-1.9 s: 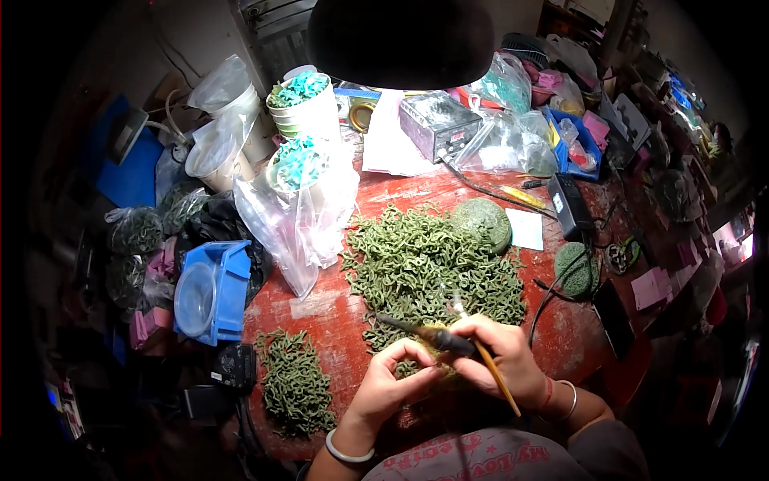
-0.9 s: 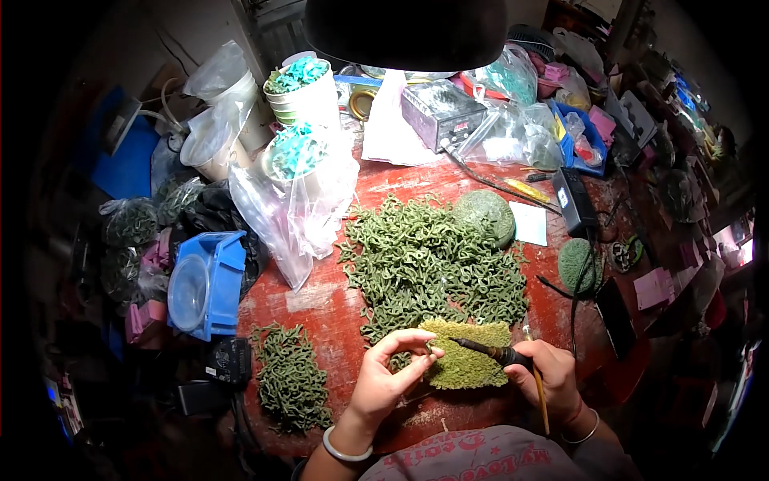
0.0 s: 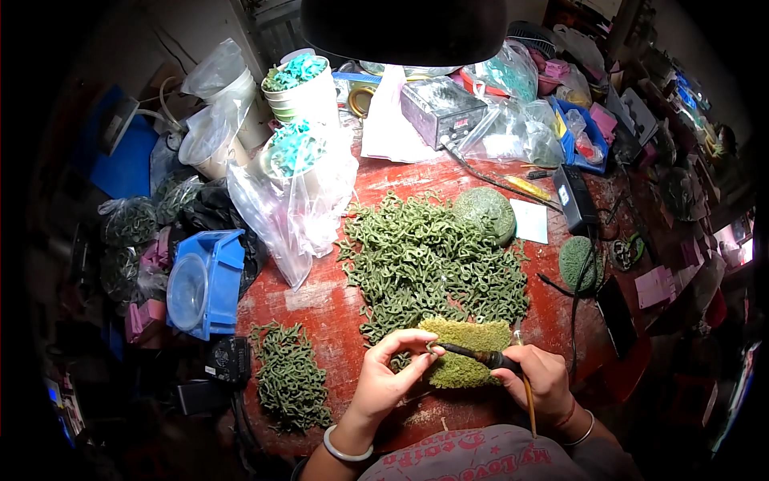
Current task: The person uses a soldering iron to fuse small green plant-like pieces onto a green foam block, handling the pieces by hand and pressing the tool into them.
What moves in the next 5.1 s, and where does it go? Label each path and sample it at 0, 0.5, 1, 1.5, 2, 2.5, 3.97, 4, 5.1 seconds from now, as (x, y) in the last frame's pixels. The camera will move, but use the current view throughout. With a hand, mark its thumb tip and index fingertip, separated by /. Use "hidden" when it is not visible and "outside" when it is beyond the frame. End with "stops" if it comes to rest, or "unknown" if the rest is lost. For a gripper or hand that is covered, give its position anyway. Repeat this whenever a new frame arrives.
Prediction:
black soldering iron: (493, 360) (513, 336) (482, 269) (469, 302) (448, 337) (511, 342) (514, 302) (507, 296) (447, 334)
thin wooden-handled craft tool: (527, 388) (548, 365) (506, 303) (507, 330) (499, 355) (547, 372) (538, 331) (533, 325) (497, 356)
left hand: (430, 357)/(434, 337) (433, 356)/(432, 332) (432, 356)/(429, 330) (430, 355)/(427, 328) (427, 354)/(420, 348) (428, 355)/(428, 325) (431, 360)/(426, 332) stops
right hand: (493, 372)/(506, 358) (512, 345)/(523, 336) (489, 289)/(496, 270) (478, 323)/(480, 303) (466, 355)/(463, 330) (517, 355)/(532, 346) (509, 318)/(521, 307) (506, 311)/(516, 299) (465, 349)/(461, 329)

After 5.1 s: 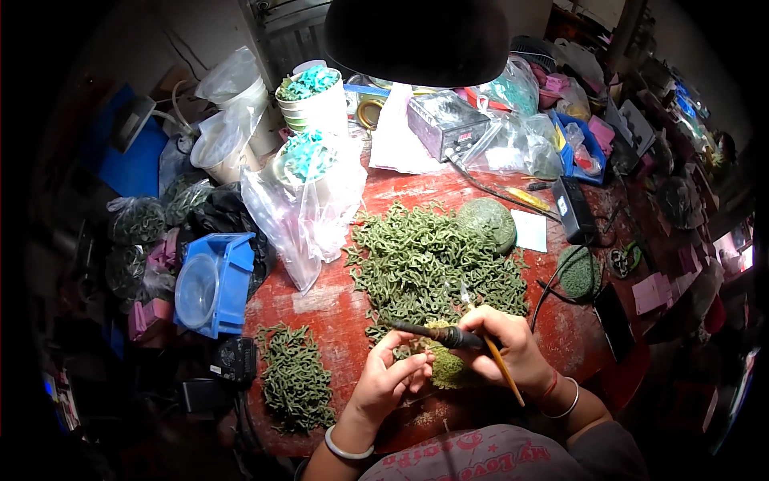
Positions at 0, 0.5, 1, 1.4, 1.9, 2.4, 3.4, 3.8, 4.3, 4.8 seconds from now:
black soldering iron: (449, 337) (477, 332) (514, 346) (493, 354) (490, 355) (481, 290) (452, 317) (456, 327) (504, 353) (445, 359)
thin wooden-handled craft tool: (497, 357) (517, 349) (547, 372) (527, 382) (526, 384) (508, 317) (491, 355) (496, 361) (537, 382) (493, 380)
small bunch of green plant-like pieces: (421, 348) (435, 354) (428, 344) (427, 345) (426, 346) (427, 344) (431, 351) (425, 352) (426, 350) (423, 371)
left hand: (423, 353)/(424, 332) (433, 363)/(422, 359) (425, 354)/(428, 328) (428, 358)/(428, 333) (429, 357)/(430, 334) (433, 358)/(430, 330) (436, 363)/(433, 341) (429, 361)/(424, 337) (431, 358)/(432, 340) (436, 377)/(434, 354)
right hand: (467, 352)/(463, 331) (481, 353)/(485, 330) (510, 360)/(525, 350) (493, 368)/(508, 355) (491, 369)/(505, 356) (492, 309)/(492, 296) (444, 350)/(453, 335) (454, 350)/(464, 333) (502, 366)/(513, 353) (452, 378)/(453, 354)

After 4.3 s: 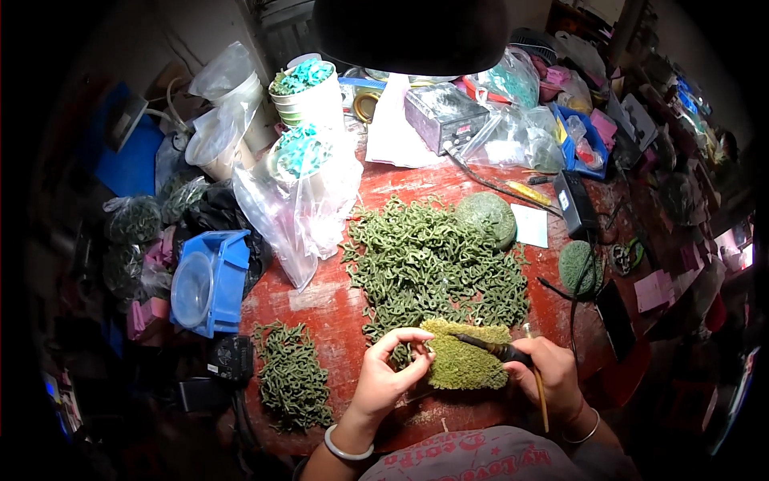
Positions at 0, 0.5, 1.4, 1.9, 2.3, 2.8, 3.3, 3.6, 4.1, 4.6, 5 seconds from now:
black soldering iron: (505, 352) (444, 358) (447, 267) (455, 314) (495, 337) (497, 357) (494, 359) (513, 345) (460, 284) (473, 298) (457, 328)
thin wooden-handled craft tool: (538, 382) (493, 381) (475, 296) (499, 348) (535, 370) (528, 388) (528, 390) (542, 379) (489, 309) (512, 331) (505, 352)
small bunch of green plant-like pieces: (425, 349) (422, 370) (416, 351) (433, 347) (429, 344) (432, 347) (433, 349) (435, 348) (421, 344) (421, 341) (427, 358)
left hand: (430, 356)/(431, 338) (436, 376)/(434, 353) (424, 351)/(420, 349) (437, 360)/(429, 340) (439, 357)/(432, 335) (438, 358)/(434, 339) (439, 359)/(432, 341) (440, 358)/(434, 338) (433, 357)/(427, 325) (430, 354)/(425, 327) (425, 354)/(423, 348)
right hand: (502, 365)/(514, 352) (451, 377)/(452, 353) (459, 285)/(459, 268) (450, 346)/(461, 330) (496, 351)/(506, 338) (497, 370)/(507, 352) (495, 373)/(505, 357) (505, 360)/(517, 345) (464, 302)/(476, 286) (471, 316)/(485, 308) (453, 360)/(460, 344)

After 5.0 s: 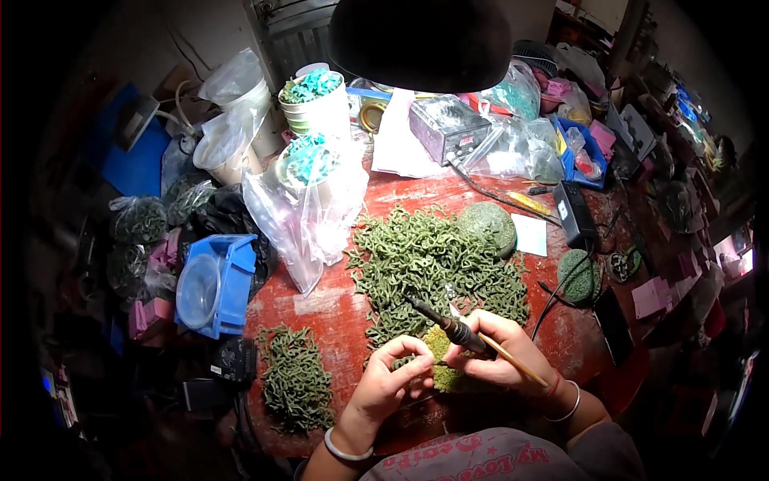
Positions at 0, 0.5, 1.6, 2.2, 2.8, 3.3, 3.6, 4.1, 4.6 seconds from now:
black soldering iron: (458, 332) (490, 337) hidden (495, 364) (496, 364) (497, 365) (506, 361) (505, 314) (455, 301)
thin wooden-handled craft tool: (505, 355) (529, 368) hidden (528, 392) (529, 392) (530, 392) (537, 388) (538, 343) (490, 326)
small bunch of green plant-like pieces: (429, 362) (435, 360) (434, 351) (434, 351) (434, 351) (433, 351) (433, 351) (428, 346) (421, 358)
right hand: (454, 363)/(461, 348) (487, 354)/(497, 336) unknown

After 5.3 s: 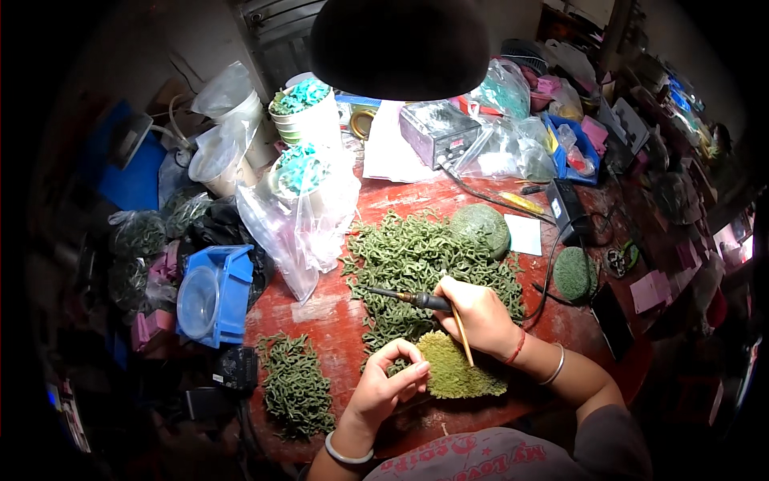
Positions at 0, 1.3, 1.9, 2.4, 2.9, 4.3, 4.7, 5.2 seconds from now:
black soldering iron: (424, 301) (438, 326) (444, 323) (495, 345) (496, 357) (490, 368) (464, 346) (453, 336)
thin wooden-handled craft tool: (460, 326) (493, 350) (498, 352) (536, 379) (529, 386) (524, 395) (497, 381) (484, 370)
small bunch of green plant-like pieces: (419, 364) (434, 365) (439, 363) (438, 357) (435, 353) (433, 357) (433, 354) (403, 358)
left hand: (424, 366)/(418, 361) (434, 374)/(435, 356) (433, 375)/(432, 366) (436, 374)/(438, 348) (430, 371)/(430, 341) (432, 367)/(430, 348) (435, 368)/(430, 342) (415, 365)/(412, 350)
right hand: (440, 312)/(443, 299) (442, 363)/(448, 345) (448, 361)/(454, 345) (495, 359)/(505, 344) (495, 370)/(507, 355) (490, 381)/(501, 366) (467, 369)/(476, 348) (459, 359)/(465, 337)

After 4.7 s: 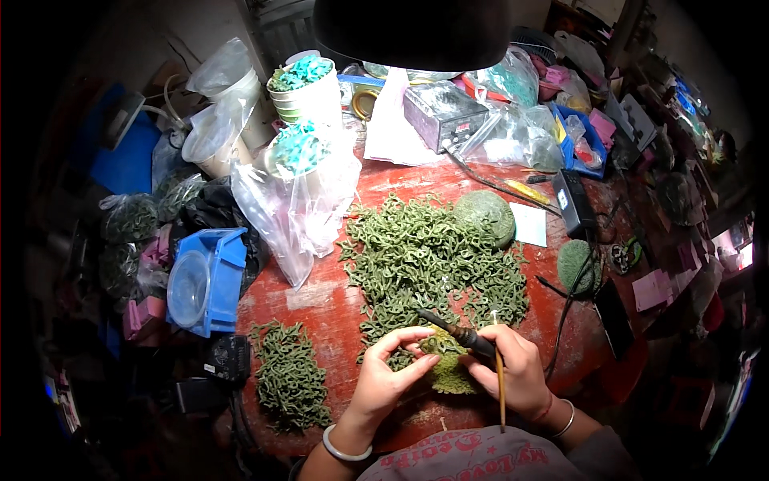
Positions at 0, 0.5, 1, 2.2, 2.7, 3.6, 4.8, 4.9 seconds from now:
black soldering iron: (467, 338) (456, 327) (459, 330) (497, 323) (429, 275) (511, 345) (441, 280) (440, 280)
thin wooden-handled craft tool: (500, 375) (488, 364) (498, 364) (525, 353) (464, 306) (544, 377) (473, 311) (471, 311)
small bunch of green plant-like pieces: (435, 345) (404, 349) (436, 352) (429, 357) (411, 345) (430, 343) (415, 350) (414, 350)
left hand: (436, 360)/(432, 332) (417, 356)/(414, 341) (434, 362)/(433, 343) (433, 362)/(429, 353) (412, 344)/(409, 344) (435, 358)/(433, 334) (416, 353)/(409, 350) (416, 352)/(409, 350)
right hand: (470, 362)/(480, 340) (462, 352)/(469, 328) (455, 360)/(466, 341) (492, 338)/(506, 325) (447, 293)/(447, 275) (511, 358)/(522, 346) (455, 299)/(459, 283) (453, 298)/(457, 282)

